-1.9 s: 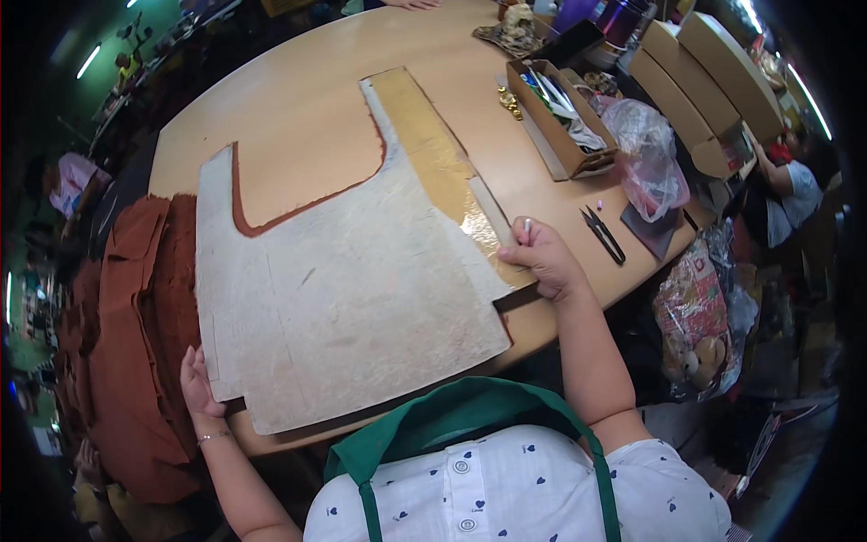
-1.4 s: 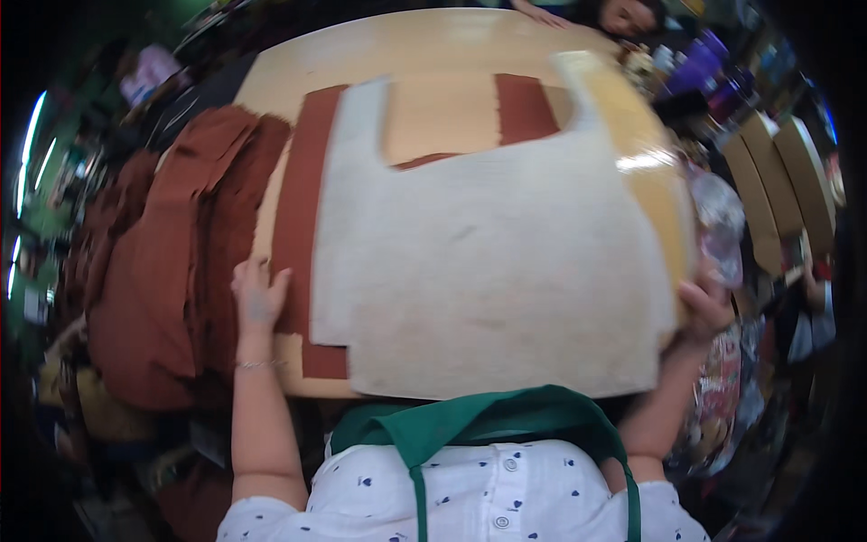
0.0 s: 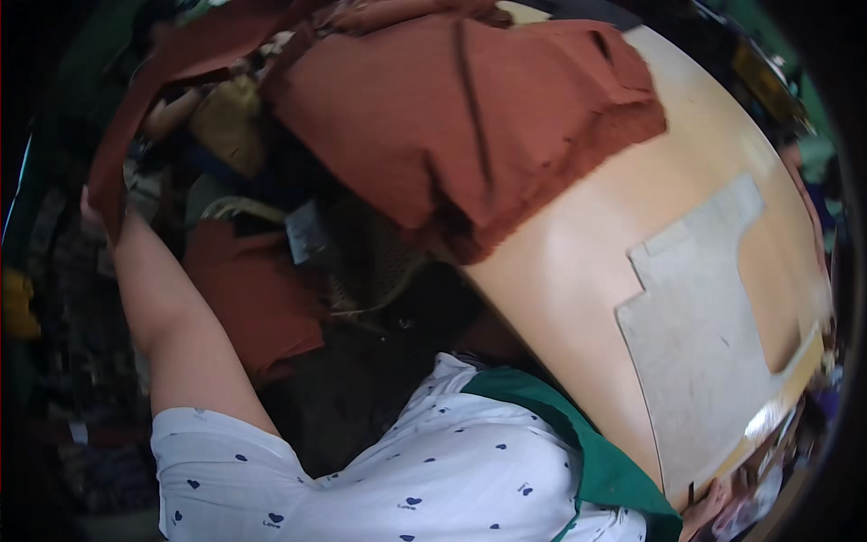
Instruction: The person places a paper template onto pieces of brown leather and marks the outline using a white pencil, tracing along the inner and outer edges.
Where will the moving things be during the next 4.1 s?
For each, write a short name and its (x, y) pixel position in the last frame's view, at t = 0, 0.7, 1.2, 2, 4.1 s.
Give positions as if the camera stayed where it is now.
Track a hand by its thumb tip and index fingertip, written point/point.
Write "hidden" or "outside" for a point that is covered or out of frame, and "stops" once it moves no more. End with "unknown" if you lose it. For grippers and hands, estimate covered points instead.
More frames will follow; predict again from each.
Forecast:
brown U-shaped leather piece: (156, 75) (268, 250) (268, 250) hidden hidden
brown U-shaped leather piece: (433, 115) (433, 115) (405, 88) (496, 87) (615, 376)
left hand: (91, 183)/(101, 166) (188, 232)/(173, 242) (602, 78)/(595, 61) outside (471, 66)/(487, 32)
right hand: (716, 480)/(717, 480) (720, 476)/(721, 477) (716, 473)/(716, 474) (757, 401)/(761, 395) (803, 391)/(797, 401)

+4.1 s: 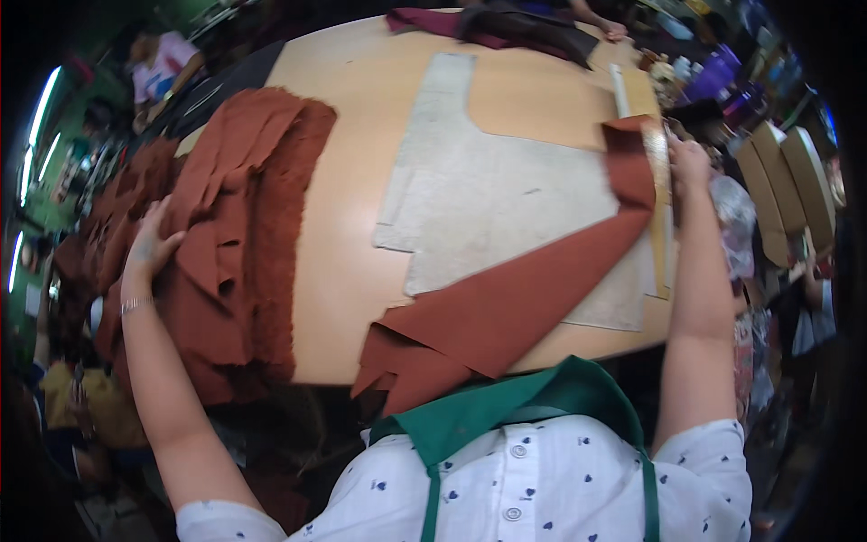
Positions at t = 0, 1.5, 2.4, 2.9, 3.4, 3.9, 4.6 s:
brown U-shaped leather piece: (508, 305) (530, 276) (527, 175) (501, 108) (593, 13) (493, 239) (492, 239)
short white pencil: hidden (665, 301) hidden (683, 15) hidden (622, 347) (620, 145)
left hand: (177, 231)/(168, 192) (466, 329)/(474, 335) (384, 172)/(383, 142) outside outside (355, 291)/(373, 277) (406, 296)/(386, 259)
right hand: (669, 131)/(672, 143) (638, 279)/(666, 293) (796, 137)/(799, 140) (691, 18)/(701, 20) (781, 108)/(788, 133) (611, 328)/(622, 336) (605, 121)/(602, 124)

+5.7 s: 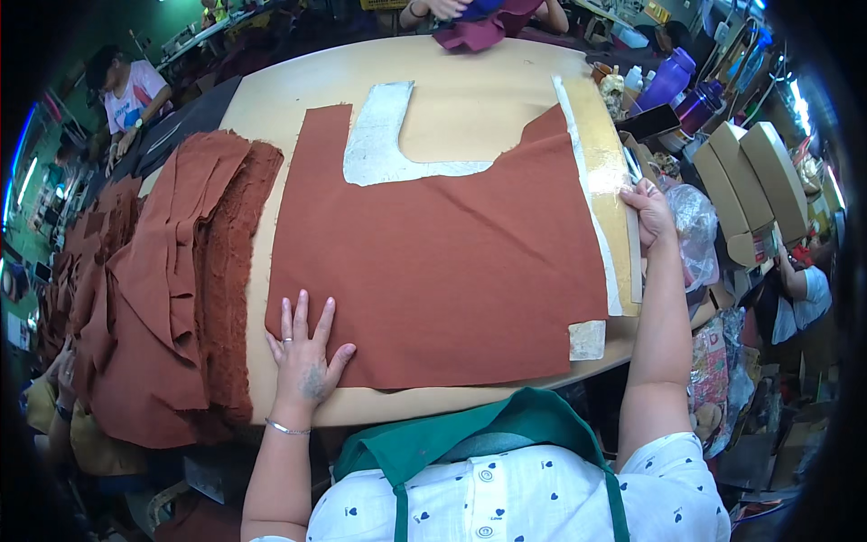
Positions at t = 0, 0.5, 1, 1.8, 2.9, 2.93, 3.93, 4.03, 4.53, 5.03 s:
grey paper template with yellow taped edge: (420, 169) (652, 156) (720, 173) (665, 214) (703, 242) (703, 240) (563, 276) (535, 292) (426, 263) (429, 266)
brown U-shaped leather piece: (433, 271) (429, 282) (466, 290) (466, 290) (437, 274) (438, 272) (446, 376) stops
short white pencil: hidden (756, 166) (800, 237) (773, 400) (800, 413) (803, 409) (777, 314) (758, 294) (594, 209) (576, 210)
left hand: (350, 344)/(328, 301) (359, 353)/(337, 306) (509, 209)/(500, 203) (492, 95)/(477, 83) (528, 357)/(531, 331) (531, 359)/(533, 333) (370, 268)/(345, 236) (300, 231)/(311, 221) (278, 225)/(274, 206) (311, 252)/(277, 218)
right hand: (622, 185)/(642, 189) (729, 135)/(745, 159) (781, 189)/(785, 225) (771, 362)/(759, 395) (806, 364)/(790, 402) (808, 360)/(793, 398) (767, 299)/(767, 285) (741, 285)/(741, 271) (563, 204)/(587, 212) (558, 208)/(575, 215)

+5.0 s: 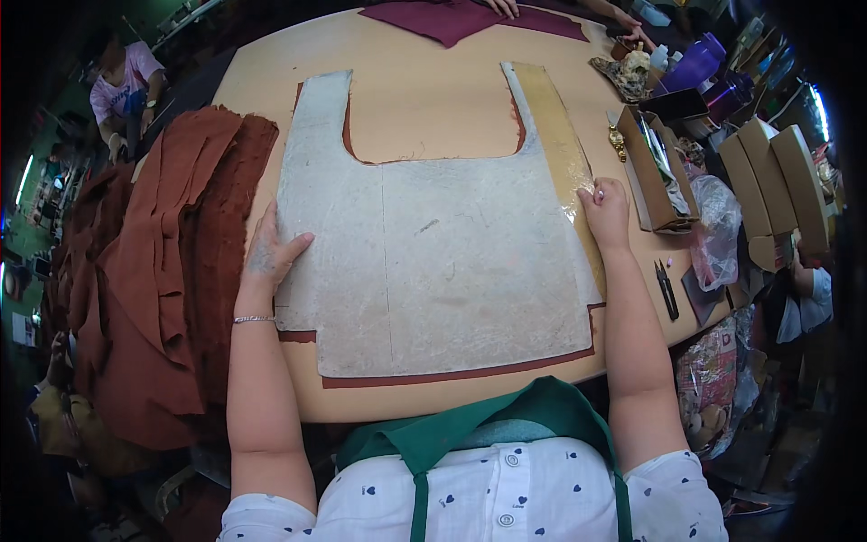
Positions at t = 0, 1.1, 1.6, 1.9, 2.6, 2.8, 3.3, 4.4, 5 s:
short white pencil: (599, 194) (605, 188) (605, 189) (619, 191) (630, 260) (626, 264) (624, 265) (645, 266) (633, 264)
left hand: (311, 234)/(274, 197) (307, 238)/(271, 204) (278, 247)/(260, 223) (296, 272)/(287, 258) (278, 256)/(273, 252) (278, 256)/(268, 242) (287, 286)/(277, 251) (308, 286)/(290, 242) (292, 286)/(277, 246)
right hand: (579, 190)/(597, 199) (585, 184)/(598, 182) (585, 183)/(603, 196) (597, 183)/(609, 187) (602, 265)/(621, 271) (602, 267)/(621, 274) (601, 267)/(622, 276) (626, 266)/(640, 272) (607, 272)/(629, 277)

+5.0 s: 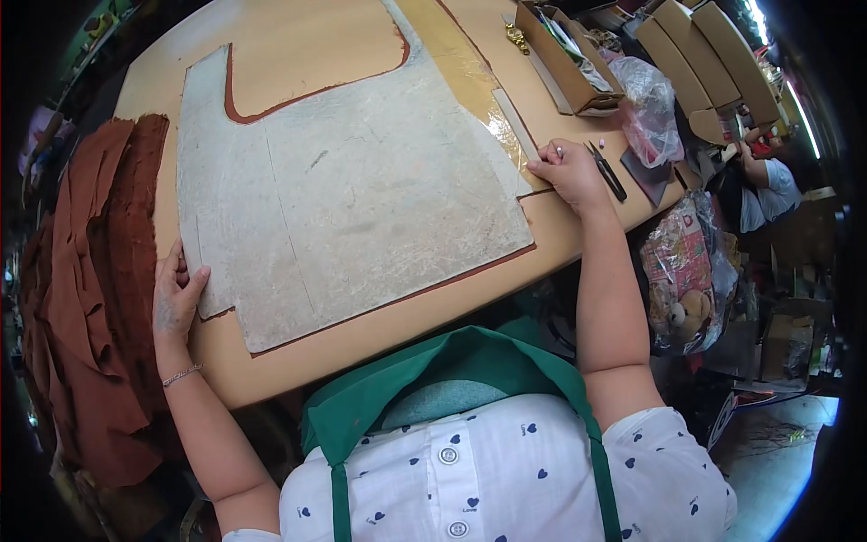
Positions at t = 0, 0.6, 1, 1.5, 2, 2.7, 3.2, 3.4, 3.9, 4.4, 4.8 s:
grey paper template with yellow taped edge: (359, 190) (343, 190) (344, 188) (337, 173) (337, 173) (337, 173) (337, 173) (337, 173) (337, 173) (337, 193) (335, 186)
short white pencil: (558, 150) (559, 154) (517, 108) (282, 208) (272, 222) (273, 225) (277, 218) (287, 193) (475, 96) (554, 143) (452, 183)
left hand: (205, 267)/(184, 232) (208, 271)/(186, 232) (186, 233)/(170, 218) (180, 88)/(179, 90) (213, 59)/(211, 59) (207, 60)/(214, 58) (212, 63)/(211, 59) (205, 116)/(197, 100) (189, 215)/(181, 213) (209, 269)/(194, 250) (210, 284)/(177, 257)
right hand: (531, 165)/(557, 164) (532, 165)/(557, 166) (484, 111)/(510, 118) (261, 208)/(286, 197) (258, 219)/(271, 212) (260, 222)/(272, 215) (261, 219)/(274, 211) (261, 210)/(281, 197) (443, 102)/(455, 103) (528, 137)/(542, 142) (557, 124)/(555, 126)

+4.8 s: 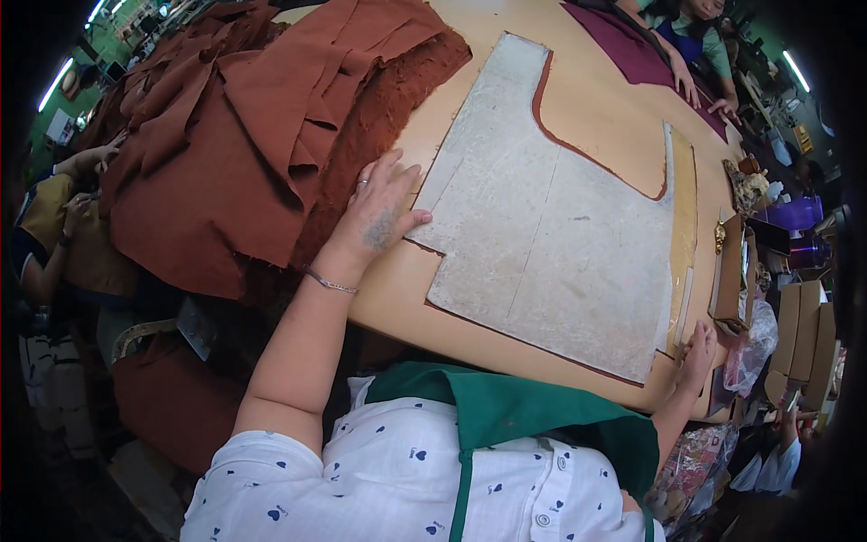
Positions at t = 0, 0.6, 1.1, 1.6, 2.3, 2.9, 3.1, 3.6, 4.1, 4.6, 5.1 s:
short white pencil: (631, 307) (455, 251) (415, 243) (426, 247) (445, 310) (584, 367) (582, 365) (651, 392) (659, 391) (657, 356) (656, 359)
left hand: (421, 211)/(415, 165) (412, 223)/(410, 177) (414, 222)/(412, 177) (413, 223)/(412, 178) (448, 290)/(444, 220) (473, 295)/(515, 251) (559, 334)/(579, 298) unknown
right hand: (701, 319)/(698, 319) (464, 254)/(464, 246) (419, 247)/(430, 244) (431, 252)/(442, 252) (456, 320)/(465, 313) (590, 373)/(599, 376) (589, 369)/(597, 372) (653, 391)/(656, 395) (659, 388)/(665, 387) (661, 355)/(661, 354) (657, 359)/(660, 358)

